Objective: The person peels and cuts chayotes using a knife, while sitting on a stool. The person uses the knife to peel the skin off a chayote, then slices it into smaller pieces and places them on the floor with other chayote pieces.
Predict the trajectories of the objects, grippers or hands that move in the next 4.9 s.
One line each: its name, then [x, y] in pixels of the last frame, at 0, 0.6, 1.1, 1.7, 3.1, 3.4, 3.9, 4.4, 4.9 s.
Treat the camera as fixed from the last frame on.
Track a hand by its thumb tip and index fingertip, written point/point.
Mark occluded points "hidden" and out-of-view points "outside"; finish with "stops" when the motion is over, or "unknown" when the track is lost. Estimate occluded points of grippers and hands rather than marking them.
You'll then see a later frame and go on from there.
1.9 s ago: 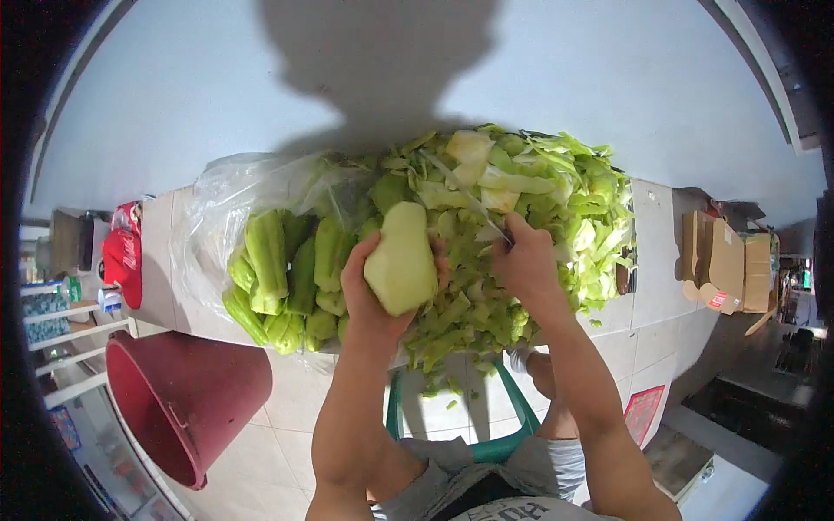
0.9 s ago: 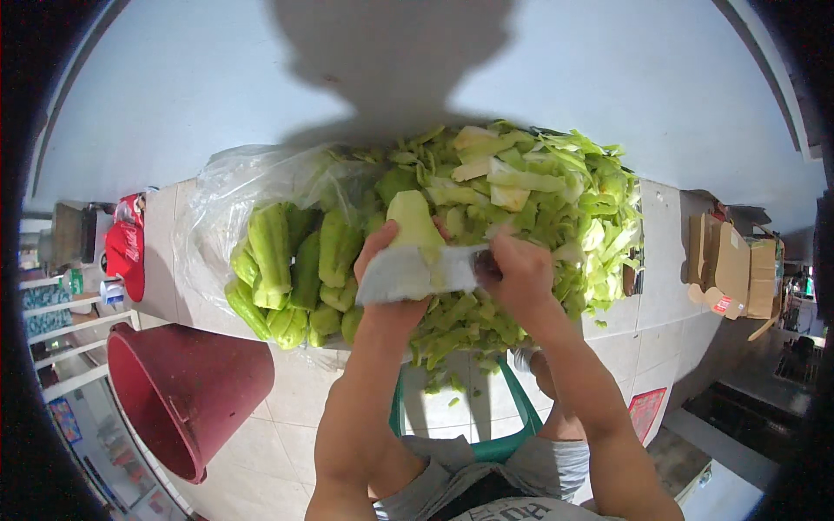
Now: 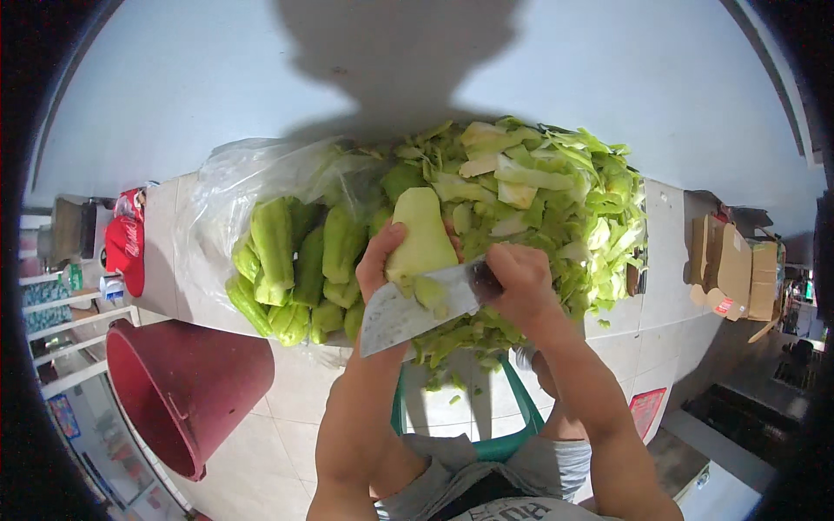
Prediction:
peeled pale green chayote: [421, 240] [416, 259] [393, 242] [416, 235] [415, 258] [411, 256] [425, 238] [411, 227] [419, 235]
wide-bladed kitchen knife: [427, 301] [452, 223] [493, 213] [416, 289] [446, 237] [486, 204] [502, 201] [431, 266] [405, 295]
left hand: [389, 227]/[428, 209] [385, 235]/[416, 210] [355, 220]/[391, 196] [384, 219]/[422, 211] [379, 236]/[412, 214] [380, 235]/[419, 216] [421, 220]/[401, 201] [379, 211]/[414, 206] [385, 221]/[422, 212]
right hand: [474, 272]/[496, 269] [498, 242]/[512, 239] [508, 236]/[525, 229] [477, 269]/[492, 265] [488, 248]/[503, 244] [508, 234]/[519, 231] [458, 259]/[477, 252] [476, 261]/[497, 258] [471, 268]/[483, 269]

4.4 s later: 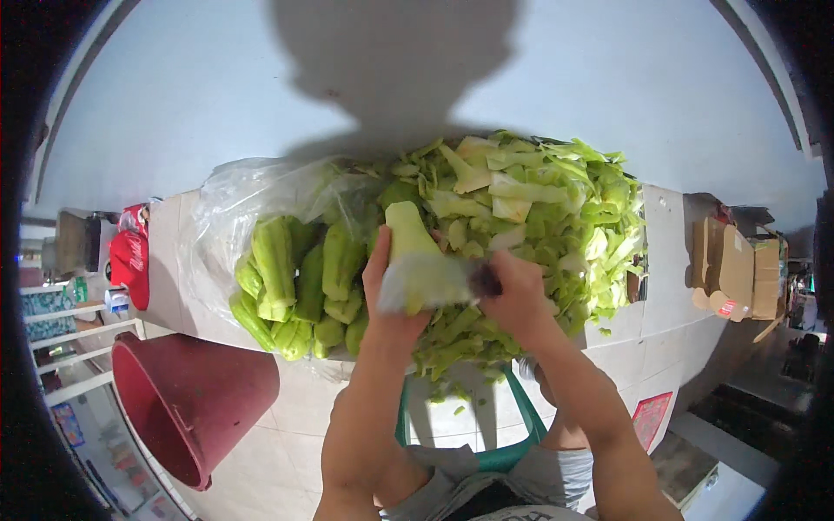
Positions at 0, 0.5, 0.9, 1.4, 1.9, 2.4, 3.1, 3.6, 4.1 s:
peeled pale green chayote: [412, 244] [420, 252] [417, 251] [422, 250] [426, 272] [399, 250] [404, 254] [416, 252] [426, 268]
wide-bladed kitchen knife: [433, 281] [407, 309] [416, 309] [427, 296] [452, 235] [425, 295] [421, 302] [426, 303] [443, 267]
left hand: [381, 229]/[415, 223] [387, 238]/[422, 229] [382, 238]/[417, 231] [390, 240]/[422, 233] [391, 247]/[428, 235] [368, 235]/[397, 216] [373, 238]/[404, 224] [387, 239]/[418, 223] [399, 247]/[423, 230]
right hand: [476, 275]/[496, 272] [472, 282]/[483, 283] [464, 288]/[484, 281] [471, 282]/[490, 275] [493, 259]/[505, 251] [479, 274]/[492, 271] [477, 279]/[492, 277] [473, 281]/[492, 278] [479, 272]/[499, 266]

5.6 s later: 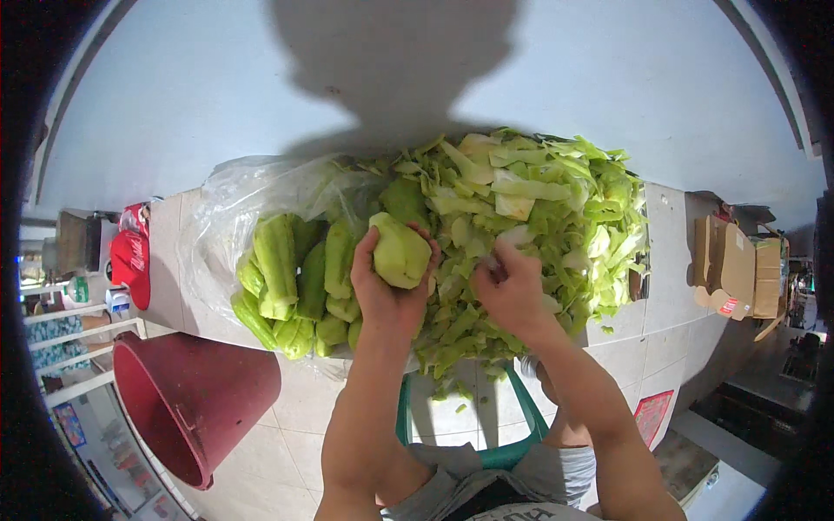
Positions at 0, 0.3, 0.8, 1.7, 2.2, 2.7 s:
peeled pale green chayote: [400, 253] [404, 251] [399, 251] [395, 251] [412, 245] [416, 267]
wide-bladed kitchen knife: [487, 258] [406, 299] [420, 284] [432, 274] [431, 281] [447, 248]
left hand: [369, 232]/[394, 222] [373, 232]/[402, 227] [368, 235]/[398, 232] [365, 238]/[394, 225] [388, 241]/[410, 222] [392, 248]/[413, 222]
right hand: [479, 270]/[492, 267] [470, 284]/[483, 282] [483, 270]/[492, 269] [479, 272]/[496, 267] [477, 274]/[495, 265] [492, 263]/[503, 253]

